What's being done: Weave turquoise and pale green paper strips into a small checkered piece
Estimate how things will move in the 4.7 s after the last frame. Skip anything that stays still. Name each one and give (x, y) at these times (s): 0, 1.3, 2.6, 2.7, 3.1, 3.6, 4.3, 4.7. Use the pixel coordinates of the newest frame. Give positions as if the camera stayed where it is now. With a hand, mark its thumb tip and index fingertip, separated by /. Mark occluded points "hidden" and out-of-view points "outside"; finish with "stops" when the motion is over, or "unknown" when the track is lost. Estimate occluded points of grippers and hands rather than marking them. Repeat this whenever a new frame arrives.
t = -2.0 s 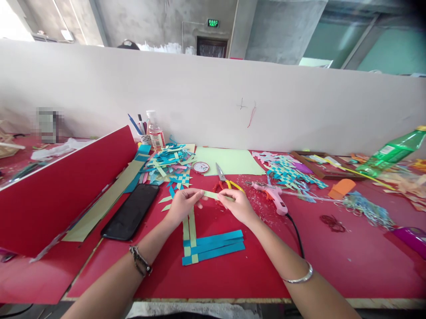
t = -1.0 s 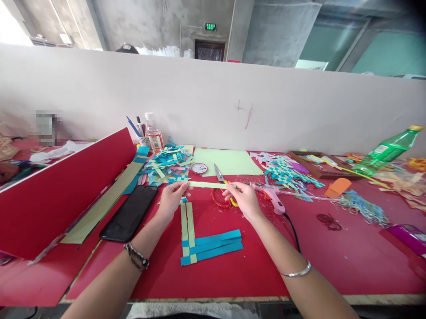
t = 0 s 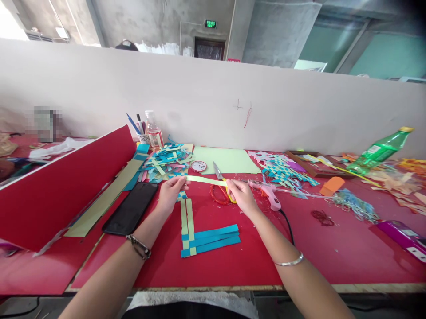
folded pale green paper strip: (206, 180) (273, 231) stops
left hand: (188, 178)/(189, 181) (188, 254)/(192, 230) (189, 247)/(195, 232) (194, 244)/(197, 228) (196, 246)/(199, 232) (194, 244)/(201, 234) (198, 242)/(194, 246) (199, 244)/(194, 240)
right hand: (230, 181)/(230, 194) (211, 272)/(205, 247) (225, 257)/(218, 244) (224, 255)/(218, 243) (225, 250)/(220, 250) (219, 235)/(211, 233) (223, 236)/(221, 222) (223, 236)/(216, 230)

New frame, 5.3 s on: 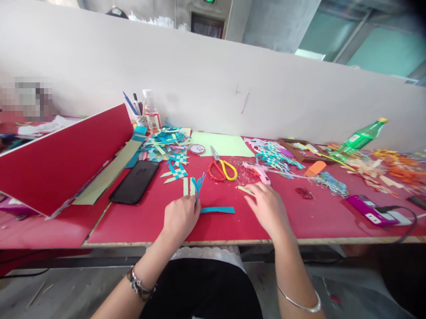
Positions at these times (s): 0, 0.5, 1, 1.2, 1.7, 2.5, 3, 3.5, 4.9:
folded pale green paper strip: (248, 191) (246, 191) (208, 191) (202, 196) (197, 200) (201, 227) (202, 230) stops
turquoise and pale green woven paper piece: (202, 208) (198, 208) (197, 207) (197, 209) (186, 197) (189, 201) (198, 208) stops
left hand: (197, 200)/(192, 207) (193, 200)/(187, 214) (191, 203)/(187, 217) (192, 202)/(188, 216) (190, 206)/(187, 214) (192, 203)/(185, 218) (193, 208)/(196, 212) (193, 218)/(199, 214) (194, 218)/(199, 214)
right hand: (247, 195)/(244, 189) (259, 198)/(252, 196) (227, 180)/(226, 186) (216, 195)/(212, 198) (220, 218)/(197, 198) (202, 222)/(194, 224) (206, 227)/(196, 228) stops

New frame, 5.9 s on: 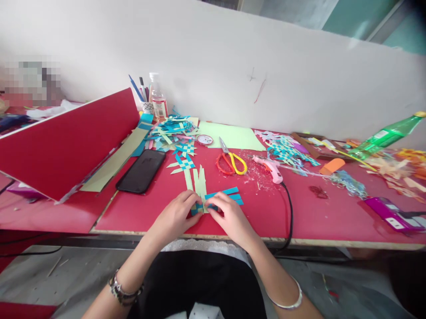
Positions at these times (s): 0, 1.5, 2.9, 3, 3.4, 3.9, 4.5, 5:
folded pale green paper strip: (202, 190) (201, 190) (212, 223) stops
left hand: (199, 212)/(202, 207) (200, 212)/(201, 206) (199, 212)/(206, 206) (200, 211)/(207, 206) (210, 208)/(203, 208) (202, 199)/(199, 199) (203, 201)/(201, 195) (202, 195)/(199, 199)
right hand: (211, 209)/(206, 208) (207, 206)/(205, 189) (222, 205)/(220, 209) (223, 204)/(221, 208) (218, 200)/(217, 204) (221, 197)/(218, 192) (220, 192)/(223, 197) (221, 176)/(209, 169)

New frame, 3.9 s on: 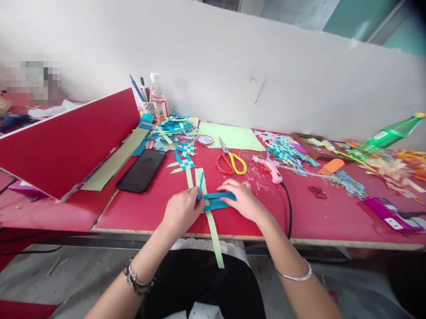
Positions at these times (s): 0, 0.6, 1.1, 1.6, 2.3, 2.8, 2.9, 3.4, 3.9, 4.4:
folded pale green paper strip: (212, 222) (212, 222) (212, 222) (212, 220) (204, 186) (203, 185) stops
left hand: (201, 199)/(199, 199) (203, 201)/(200, 194) (201, 194)/(198, 198) (199, 194)/(198, 198) (203, 195)/(201, 199) (198, 211)/(200, 200) (201, 213)/(200, 199) (198, 213)/(200, 198) (198, 210)/(200, 198) (198, 209)/(201, 200)
right hand: (221, 197)/(217, 192) (220, 191)/(222, 196) (220, 175)/(208, 169) (213, 212)/(208, 211) (208, 210)/(207, 204) (212, 211)/(211, 204) (211, 211)/(209, 205) (243, 188)/(249, 173) (205, 209)/(202, 199) (206, 209)/(202, 201)

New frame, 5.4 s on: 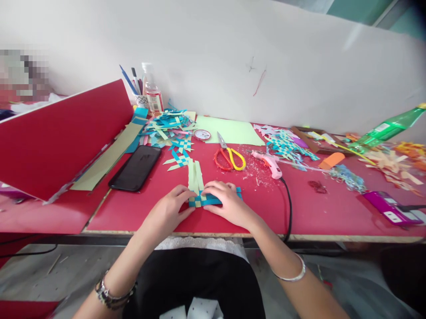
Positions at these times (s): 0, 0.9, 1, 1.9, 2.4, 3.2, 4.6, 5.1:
left hand: (192, 206)/(197, 197) (193, 205)/(195, 199) (192, 204)/(194, 199) (198, 204)/(193, 199) (196, 202)/(194, 198) (192, 201)/(190, 197) (197, 213)/(202, 202) (197, 213)/(202, 201)

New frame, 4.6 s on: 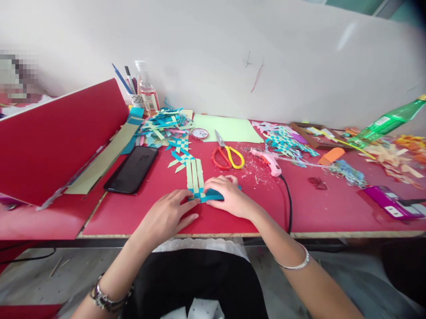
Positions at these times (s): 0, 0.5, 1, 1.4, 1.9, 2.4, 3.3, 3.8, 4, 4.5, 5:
left hand: (196, 214)/(201, 203) (195, 214)/(200, 202) (194, 203)/(195, 189) (192, 201)/(195, 193) (191, 201)/(197, 199) (195, 205)/(198, 200) (202, 227)/(202, 203) (199, 228)/(198, 202) (199, 227)/(197, 203) (205, 227)/(201, 202) (199, 207)/(200, 201)
right hand: (207, 201)/(206, 195) (207, 201)/(204, 196) (206, 202)/(203, 195) (205, 202)/(202, 194) (202, 203)/(202, 195) (203, 201)/(201, 193) (213, 199)/(215, 197) (205, 199)/(205, 193) (204, 199)/(204, 193) (216, 197)/(216, 197) (211, 199)/(212, 196)

